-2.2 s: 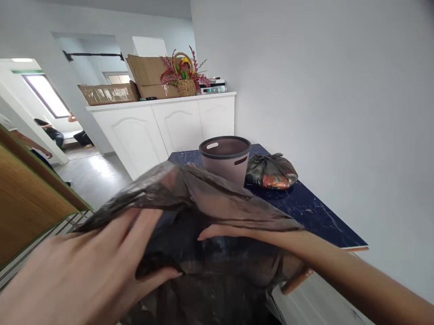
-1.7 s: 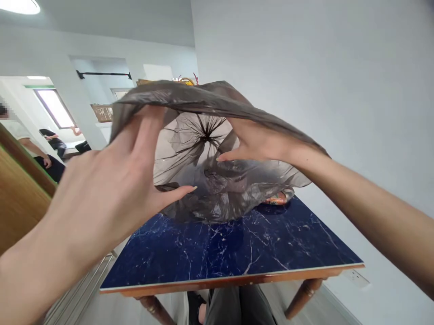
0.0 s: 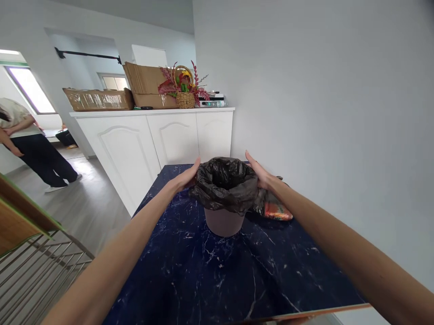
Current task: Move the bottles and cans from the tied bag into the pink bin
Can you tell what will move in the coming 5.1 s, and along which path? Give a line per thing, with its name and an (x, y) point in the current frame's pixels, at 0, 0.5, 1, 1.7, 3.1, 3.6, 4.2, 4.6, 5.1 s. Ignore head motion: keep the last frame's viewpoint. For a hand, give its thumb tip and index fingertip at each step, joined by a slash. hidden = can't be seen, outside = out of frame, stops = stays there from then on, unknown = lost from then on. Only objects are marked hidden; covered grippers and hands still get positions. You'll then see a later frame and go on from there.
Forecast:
black bin liner: (225, 184) (226, 189) (241, 199) (328, 208) (341, 213) stops
pink bin: (224, 212) (225, 220) (237, 229) (313, 245) (318, 245) stops
right hand: (244, 150)/(231, 166) (251, 169)/(237, 172) (275, 199)/(274, 192) (381, 204)/(372, 184) (233, 224)/(232, 229) (227, 212)/(226, 217) stops

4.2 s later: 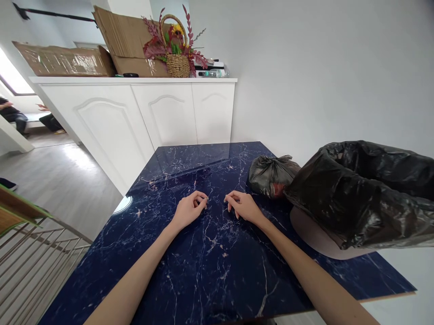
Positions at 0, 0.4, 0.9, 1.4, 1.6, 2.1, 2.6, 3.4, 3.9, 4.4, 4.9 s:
right hand: (225, 196)/(226, 203) (226, 197)/(226, 204) (225, 197)/(226, 203) (225, 197)/(226, 204) (225, 198)/(226, 204) (225, 198)/(226, 204) (225, 198)/(226, 204) (225, 197)/(226, 203) (241, 186)/(238, 189) (257, 182)/(261, 177) (247, 187)/(252, 177)

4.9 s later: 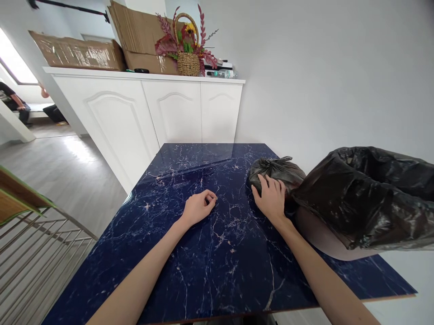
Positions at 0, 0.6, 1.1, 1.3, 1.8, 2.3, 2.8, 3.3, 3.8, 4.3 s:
small black plastic bag: (275, 178) (249, 179) (253, 178) (253, 178) (230, 182) (228, 186) (228, 190) (228, 188) (232, 189) (233, 189)
left hand: (215, 200)/(216, 201) (215, 199)/(216, 199) (216, 199)/(216, 199) (215, 199)/(216, 200) (203, 185)/(202, 182) (208, 186)/(209, 182) (208, 193)/(208, 192) (190, 180)/(188, 184) (207, 196)/(218, 187) (198, 188)/(202, 174)
right hand: (254, 186)/(259, 176) (236, 193)/(231, 191) (251, 182)/(259, 174) (257, 181)/(265, 174) (252, 185)/(250, 174) (244, 189)/(238, 177) (243, 196)/(236, 190) (261, 183)/(261, 178) (249, 193)/(241, 187) (264, 182)/(267, 174)

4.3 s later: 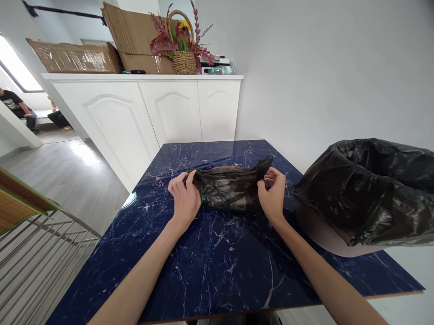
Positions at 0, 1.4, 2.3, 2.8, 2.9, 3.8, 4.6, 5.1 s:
small black plastic bag: (229, 188) (220, 198) (236, 196) (228, 197) (227, 198) (229, 197) (225, 194) (224, 192)
clear bottle with teal cap: hidden (220, 211) (219, 203) (159, 181) (137, 181) (119, 196) (121, 193) (121, 193)
left hand: (195, 187)/(199, 173) (212, 234)/(212, 232) (204, 209)/(203, 200) (120, 164)/(116, 152) (98, 158)/(92, 148) (115, 173)/(90, 163) (194, 202)/(194, 196) (195, 197)/(194, 190)
right hand: (262, 180)/(264, 171) (254, 183)/(256, 175) (262, 184)/(267, 175) (260, 185)/(265, 177) (260, 186)/(265, 177) (261, 187)/(262, 179) (254, 184)/(254, 177) (254, 186)/(254, 176)

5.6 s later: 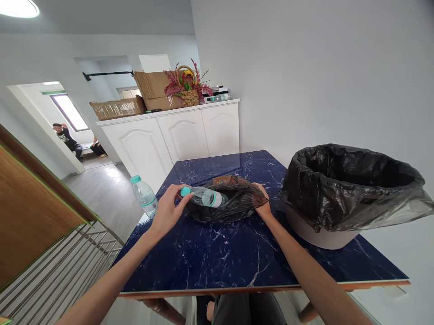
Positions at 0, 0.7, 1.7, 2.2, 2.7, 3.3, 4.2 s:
clear bottle with teal cap: (203, 196) (128, 216) (133, 212) stops
left hand: (191, 194)/(189, 190) (117, 198)/(113, 201) (128, 195)/(118, 205) (120, 194)/(103, 190) (205, 224)/(210, 220) (216, 195)/(221, 191) (227, 195)/(231, 194)

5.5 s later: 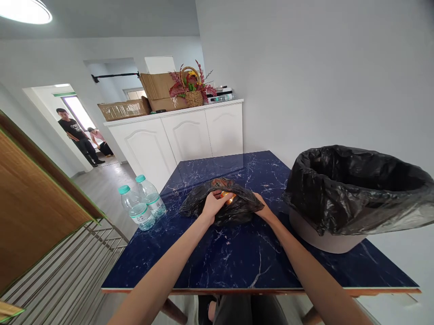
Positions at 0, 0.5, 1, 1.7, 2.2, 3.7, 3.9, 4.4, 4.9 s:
orange soda can: (226, 197) (194, 202) (118, 237) (126, 237) (136, 233) stops
orange soda can: hidden hidden (221, 186) (221, 186) (221, 186) (220, 187) (205, 170) (177, 188) (172, 195)
left hand: (232, 193)/(223, 192) (190, 202)/(175, 191) (119, 235)/(97, 225) (130, 231)/(110, 225) (147, 249)/(140, 244) (221, 195)/(217, 183) (206, 181)/(198, 168) (176, 195)/(177, 182) (178, 192)/(178, 186)
right hand: (240, 202)/(239, 198) (246, 195)/(244, 192) (249, 191)/(248, 186) (249, 189)/(248, 186) (249, 191)/(248, 187) (252, 187)/(250, 181) (253, 188)/(253, 182) stops

